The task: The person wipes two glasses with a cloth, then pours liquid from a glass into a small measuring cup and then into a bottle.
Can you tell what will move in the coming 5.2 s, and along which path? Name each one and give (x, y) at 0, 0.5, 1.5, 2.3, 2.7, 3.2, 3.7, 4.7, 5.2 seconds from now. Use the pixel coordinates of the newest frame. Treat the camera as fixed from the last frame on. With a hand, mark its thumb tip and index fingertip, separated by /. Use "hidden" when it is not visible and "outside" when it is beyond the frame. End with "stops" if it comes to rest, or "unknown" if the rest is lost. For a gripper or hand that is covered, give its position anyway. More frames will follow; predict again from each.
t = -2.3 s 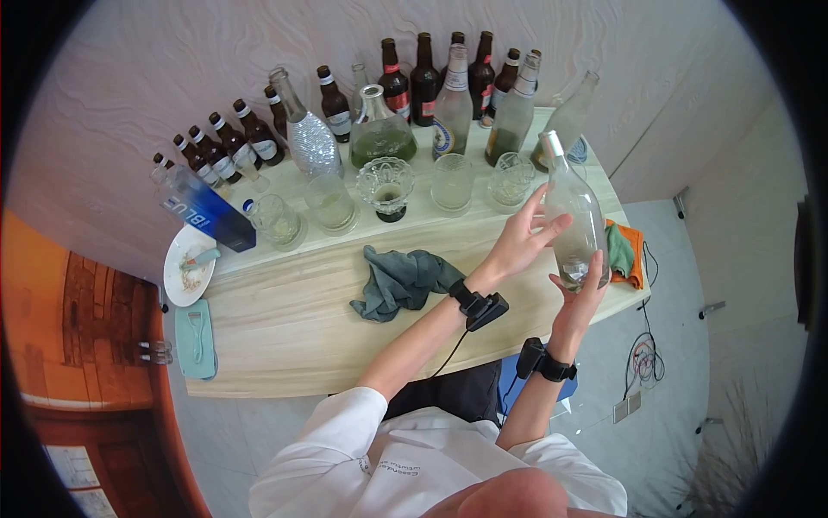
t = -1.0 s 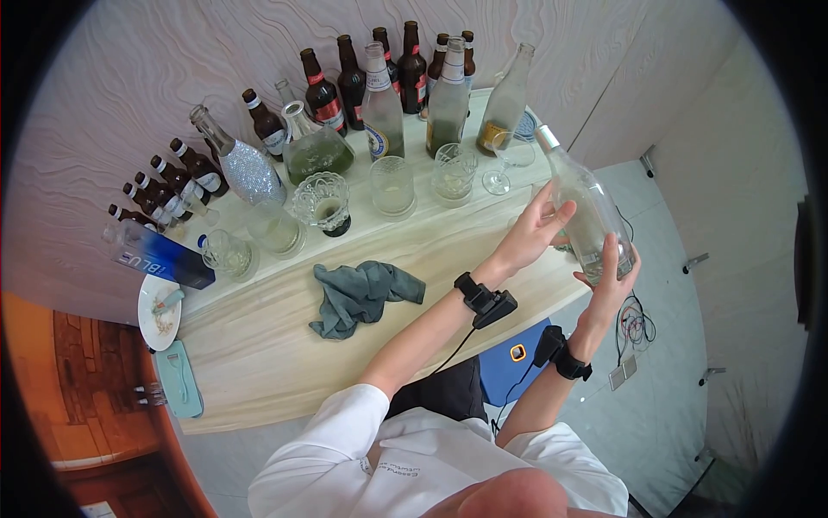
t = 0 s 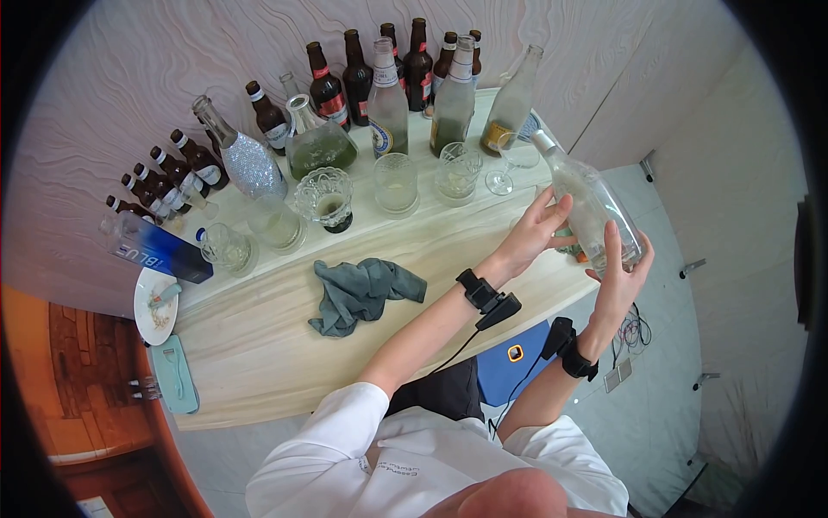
clear glass bottle: (591, 207) (592, 207) (590, 206) (566, 213) (325, 259) (187, 316) (166, 325) (172, 320) (172, 320)
dark gray-green cloth: (360, 293) (360, 293) (360, 293) (360, 293) (360, 293) (360, 293) (360, 293) (360, 293) (439, 279)
left hand: (567, 195)/(574, 185) (565, 193)/(578, 187) (564, 192)/(577, 185) (567, 230)/(551, 168) (264, 250)/(280, 195) (133, 328)/(132, 312) (141, 316)/(138, 307) (222, 328)/(203, 311) (427, 298)/(418, 264)
right hand: (612, 223)/(633, 229) (611, 218)/(637, 228) (610, 218)/(634, 227) (596, 272)/(577, 243) (393, 292)/(343, 274) (226, 309)/(218, 314) (237, 305)/(231, 309) (506, 243)/(533, 225) (523, 208)/(553, 195)

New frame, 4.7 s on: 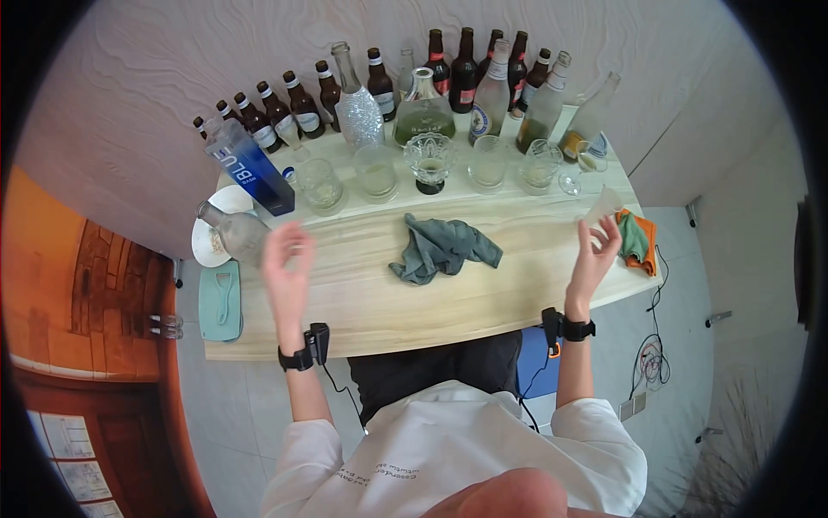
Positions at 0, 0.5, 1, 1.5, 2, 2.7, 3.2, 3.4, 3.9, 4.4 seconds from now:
dark gray-green cloth: (441, 246) (513, 252) (527, 247) stops
small clear measuring cup: (603, 207) (607, 204) (446, 197) (377, 226) (390, 214) (321, 230) (322, 227) (321, 229) (412, 215) (420, 228)
textured glass tumbler: (320, 184) (320, 184) (320, 184) (320, 184) (320, 184) (320, 184) (319, 179) (308, 172) (385, 130) (453, 187)
left hand: (316, 243)/(298, 225) (502, 263)/(501, 232) (432, 231)/(412, 190) (389, 244)/(383, 224) (395, 231)/(394, 222) (325, 260)/(323, 241) (325, 259)/(322, 242) (326, 262)/(325, 242) (407, 246)/(412, 233) (420, 258)/(426, 242)
right hand: (579, 223)/(601, 214) (592, 202)/(615, 198) (434, 214)/(444, 179) (380, 238)/(390, 194) (350, 275)/(349, 270) (309, 213)/(336, 167) (298, 200)/(324, 166) (288, 193)/(314, 153) (359, 162)/(387, 108) (438, 205)/(458, 155)

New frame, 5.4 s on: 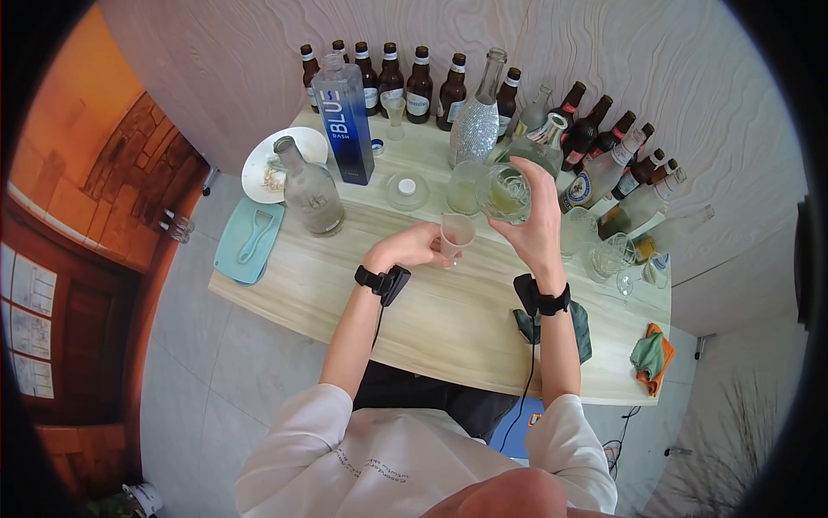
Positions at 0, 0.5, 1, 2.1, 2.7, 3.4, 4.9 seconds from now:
small clear measuring cup: (455, 237) (456, 236) (456, 236) (453, 237) (443, 241) (355, 257) (431, 225)
textured glass tumbler: (505, 192) (481, 200) (476, 205) (468, 215) (455, 220) (404, 177) (407, 177)
left hand: (447, 265)/(457, 250) (450, 266)/(459, 250) (450, 266)/(459, 249) (449, 266)/(458, 249) (440, 268)/(449, 253) (365, 289)/(371, 268) (428, 260)/(439, 244)
right hand: (498, 216)/(516, 163) (485, 218)/(493, 171) (495, 218)/(484, 177) (491, 215)/(468, 193) (479, 219)/(456, 192) (382, 191)/(419, 161) (454, 217)/(502, 194)

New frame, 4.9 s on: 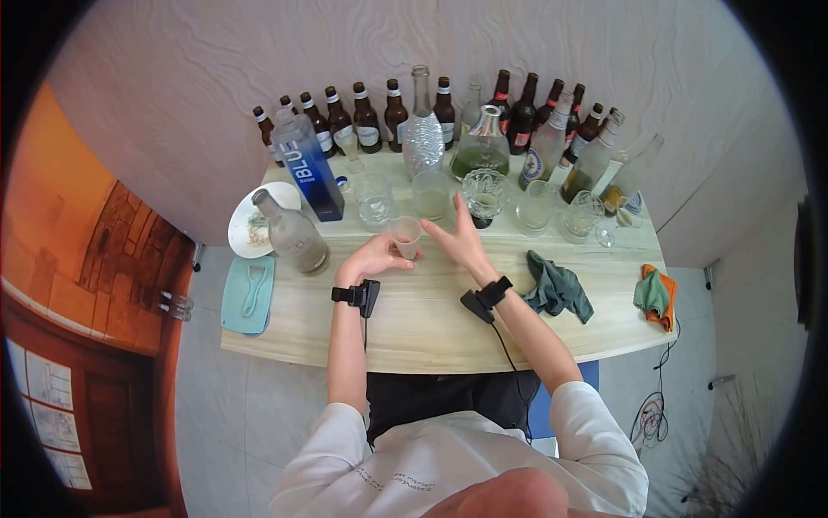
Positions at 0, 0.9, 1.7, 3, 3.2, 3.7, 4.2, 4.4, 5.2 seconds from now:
small clear measuring cup: (406, 237) (397, 238) (398, 243) (396, 242) (396, 241) (396, 238) (396, 239) (396, 240) (440, 234)
frosted glass tumbler: (431, 194) (409, 193) (387, 212) (391, 213) (397, 209) (425, 195) stops
left hand: (411, 268)/(417, 252) (402, 269)/(406, 249) (402, 268)/(404, 250) (400, 269)/(404, 249) (400, 269)/(404, 249) (400, 270)/(404, 245) (399, 269)/(404, 245) (400, 269)/(405, 246) (444, 267)/(448, 247)
right hand: (424, 224)/(462, 192) (411, 215)/(419, 167) (414, 203)/(392, 179) (416, 210)/(394, 186) (408, 215)/(404, 177) (409, 215)/(436, 184) (409, 209)/(437, 179) (420, 227)/(447, 193) (469, 206)/(507, 176)

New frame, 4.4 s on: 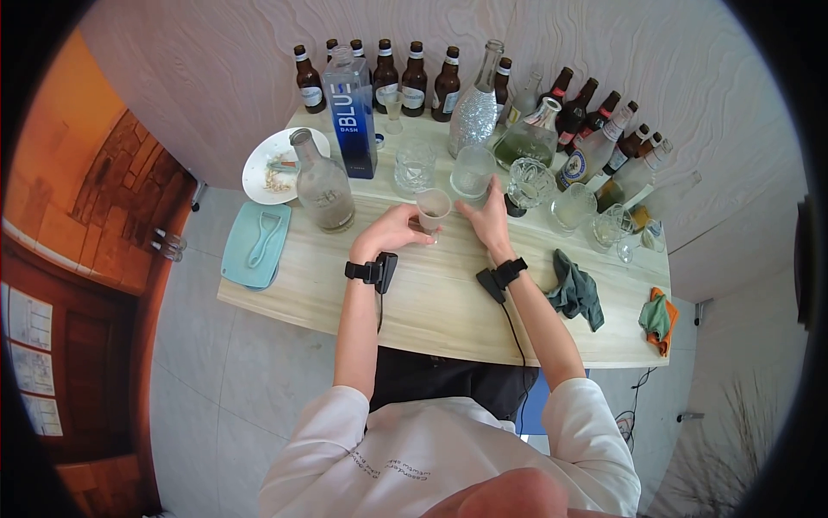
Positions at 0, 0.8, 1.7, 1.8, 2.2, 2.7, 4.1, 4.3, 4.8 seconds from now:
small clear measuring cup: (432, 211) (478, 214) stops
left hand: (431, 243)/(439, 220) (476, 249)/(482, 229) stops
right hand: (456, 203)/(489, 174) (514, 193)/(553, 172) (515, 202)/(546, 163) (512, 204)/(544, 162) (516, 200)/(541, 160) (533, 202)/(528, 165) (514, 195)/(545, 171) (512, 186)/(543, 171) (518, 219)/(543, 202)

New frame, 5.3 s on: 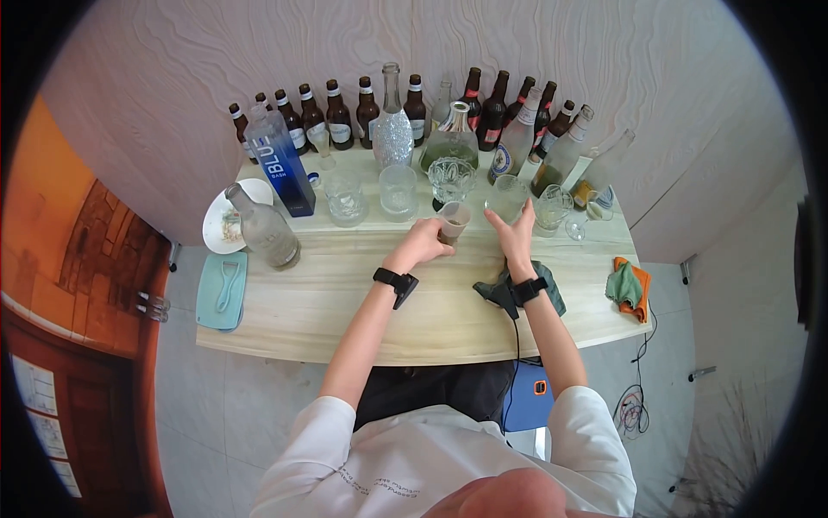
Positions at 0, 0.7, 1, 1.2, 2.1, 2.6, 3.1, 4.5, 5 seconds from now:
small clear measuring cup: (453, 221) (452, 224) (452, 230) (452, 233) (451, 234) (451, 234) (450, 233) (452, 235) (491, 230)
clear glass tumbler: (507, 198) (509, 195) (498, 195) (485, 199) (461, 206) (458, 209) (489, 209) (505, 197) (505, 197)
left hand: (451, 251)/(449, 234) (451, 251)/(449, 238) (450, 256)/(448, 244) (449, 261)/(444, 247) (448, 260)/(444, 247) (447, 262)/(443, 248) (447, 261)/(444, 248) (452, 262)/(450, 248) (489, 253)/(487, 239)
right hand: (489, 212)/(529, 198) (491, 206)/(524, 183) (487, 210)/(513, 172) (484, 219)/(498, 176) (484, 207)/(466, 180) (478, 212)/(453, 189) (473, 226)/(496, 190) (515, 259)/(527, 252) (540, 234)/(567, 225)

